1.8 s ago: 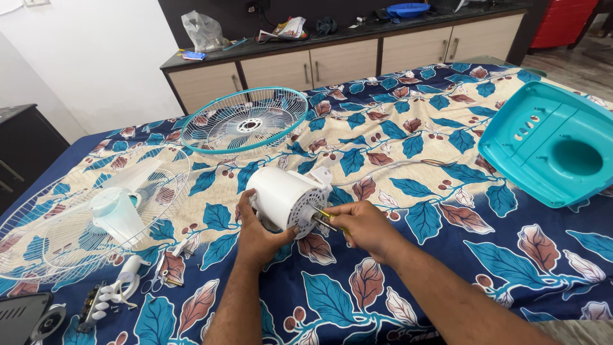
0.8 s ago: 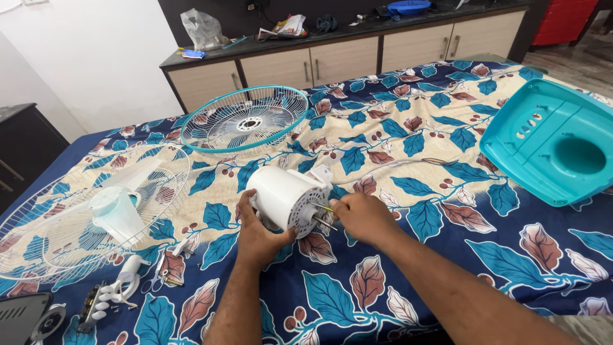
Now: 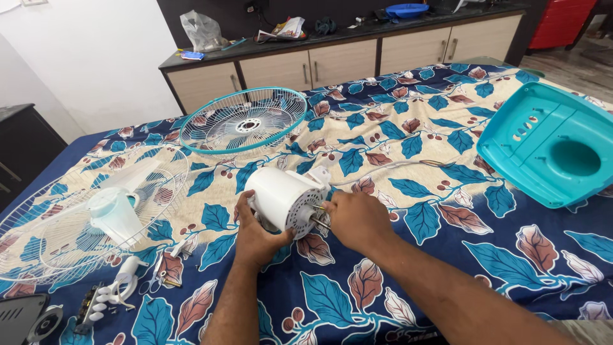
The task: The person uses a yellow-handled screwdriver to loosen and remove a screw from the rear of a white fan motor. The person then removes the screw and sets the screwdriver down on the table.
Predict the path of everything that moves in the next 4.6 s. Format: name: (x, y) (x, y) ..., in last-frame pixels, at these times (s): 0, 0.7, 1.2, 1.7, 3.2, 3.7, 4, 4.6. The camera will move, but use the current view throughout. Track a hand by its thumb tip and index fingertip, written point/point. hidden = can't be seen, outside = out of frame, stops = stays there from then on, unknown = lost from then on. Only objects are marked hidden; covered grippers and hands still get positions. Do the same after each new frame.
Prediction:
yellow-handled screwdriver: (323, 209) (322, 207) (321, 208) (319, 205) (318, 225) (323, 229) (324, 227) (318, 226)
left hand: (294, 232)/(251, 190) (294, 231)/(251, 189) (294, 231)/(251, 189) (293, 231)/(249, 189) (285, 216)/(241, 197) (287, 217)/(243, 197) (289, 223)/(244, 198) (285, 220)/(242, 197)
right hand: (324, 205)/(338, 211) (326, 206)/(334, 210) (325, 208)/(332, 207) (323, 209)/(327, 206) (326, 229)/(318, 225) (329, 228)/(325, 228) (329, 224)/(331, 230) (319, 227)/(326, 224)

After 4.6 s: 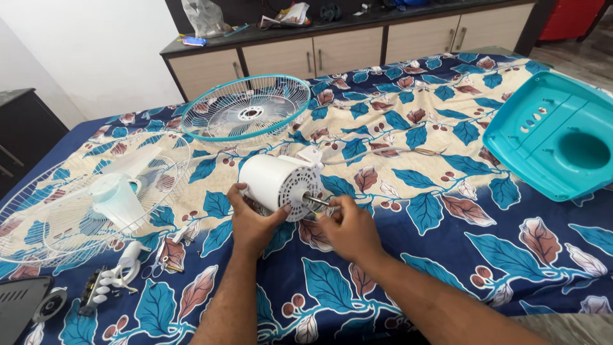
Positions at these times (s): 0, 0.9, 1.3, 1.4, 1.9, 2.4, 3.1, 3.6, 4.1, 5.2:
yellow-handled screwdriver: (322, 215) (324, 214) (323, 214) (326, 215) (321, 214) (323, 215) (325, 213) (321, 214) (321, 215) (317, 237)
right hand: (322, 216)/(329, 213) (329, 212)/(328, 214) (321, 214)/(328, 212) (324, 206)/(323, 215) (323, 214)/(328, 210) (323, 211)/(334, 202) (322, 216)/(339, 198) (324, 212)/(333, 202) (326, 213)/(333, 203) (323, 240)/(327, 233)

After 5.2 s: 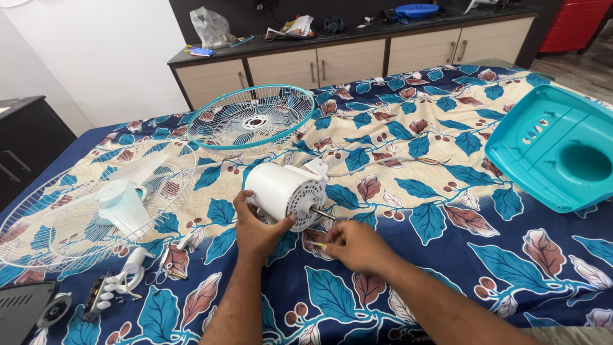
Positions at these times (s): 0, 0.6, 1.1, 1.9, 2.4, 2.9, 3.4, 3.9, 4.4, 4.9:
yellow-handled screwdriver: (319, 245) (322, 237) (321, 236) (317, 231) (318, 225) (322, 225) (329, 229) (325, 229) (321, 231) (325, 222)
left hand: (294, 218)/(251, 192) (295, 215)/(254, 194) (296, 215)/(253, 193) (299, 217)/(256, 197) (298, 217)/(255, 196) (297, 217)/(255, 196) (297, 216)/(255, 195) (297, 218)/(255, 196) (290, 215)/(243, 191) (316, 211)/(321, 232)
right hand: (325, 249)/(329, 242) (331, 237)/(322, 236) (330, 236)/(320, 237) (318, 235)/(318, 231) (324, 240)/(318, 230) (328, 232)/(332, 222) (345, 219)/(348, 226) (330, 228)/(344, 225) (324, 237)/(327, 228) (327, 229)/(331, 219)

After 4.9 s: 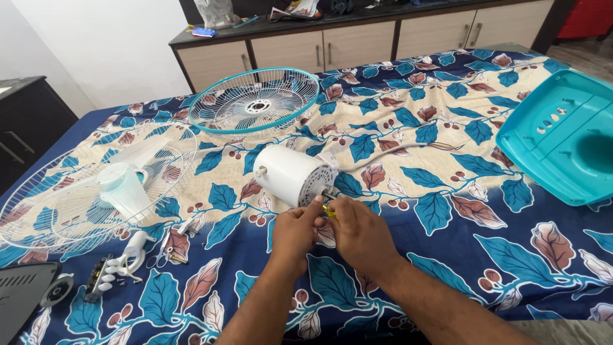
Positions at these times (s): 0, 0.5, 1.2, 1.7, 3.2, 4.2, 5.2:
left hand: (320, 199)/(324, 220) (320, 199)/(323, 212) (308, 210)/(250, 165) (305, 212)/(253, 171) stops
right hand: (331, 218)/(335, 208) (350, 210)/(343, 227) (346, 211)/(340, 226) (326, 221)/(333, 222) (328, 210)/(338, 199) (322, 214)/(329, 196) (328, 219)/(327, 199)

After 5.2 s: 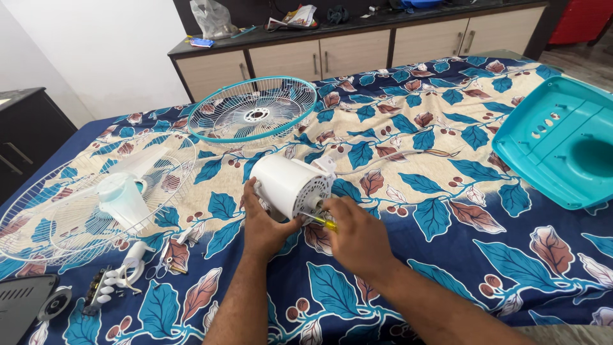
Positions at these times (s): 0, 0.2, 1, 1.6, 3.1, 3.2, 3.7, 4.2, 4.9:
yellow-handled screwdriver: (326, 223) (353, 203) (361, 199) (361, 198) (360, 189) (324, 207) (281, 237) (278, 221) (278, 221)
left hand: (303, 219)/(252, 178) (303, 216)/(250, 176) (301, 206)/(298, 208) (302, 204)/(296, 203) (295, 210)/(272, 190) (281, 204)/(270, 196) (263, 206)/(276, 217) (295, 211)/(289, 218) (294, 211)/(289, 220)
right hand: (328, 226)/(327, 206) (344, 205)/(350, 206) (343, 199)/(355, 211) (343, 200)/(354, 212) (358, 194)/(351, 208) (338, 208)/(336, 213) (295, 225)/(303, 214) (306, 206)/(313, 201) (305, 208)/(310, 201)

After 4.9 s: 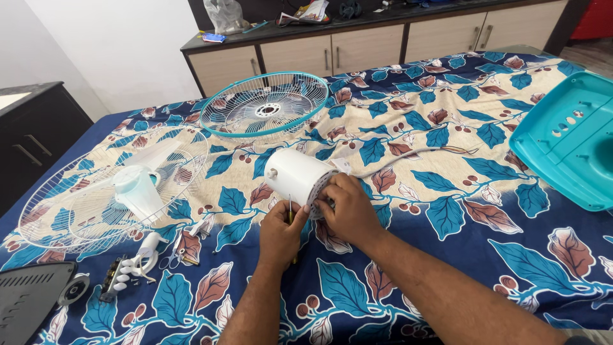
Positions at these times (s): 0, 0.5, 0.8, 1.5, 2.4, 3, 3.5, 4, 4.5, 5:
white fan motor: (301, 177) (301, 178) (300, 177) (299, 178) (296, 181) (287, 182) (287, 182) (287, 182) (287, 182) (313, 180)
yellow-handled screwdriver: (291, 217) (291, 218) (291, 217) (291, 217) (290, 216) (241, 242) (159, 296) (152, 304) (220, 277) (297, 233)
small metal screw: hidden hidden hidden hidden hidden (277, 253) (225, 266) (223, 267) hidden hidden
left hand: (307, 208)/(302, 216) (307, 208)/(301, 216) (307, 208)/(302, 216) (307, 208)/(301, 217) (307, 209)/(300, 218) (219, 194)/(232, 204) (118, 256)/(138, 262) (119, 262)/(129, 273) (197, 230)/(202, 245) (311, 204)/(302, 205)
right hand: (318, 204)/(324, 197) (317, 206)/(325, 197) (316, 207)/(324, 198) (318, 206)/(321, 194) (318, 205)/(324, 204) (268, 255)/(264, 248) (218, 274)/(214, 270) (215, 280)/(211, 269) (249, 266)/(253, 260) (360, 215)/(357, 204)

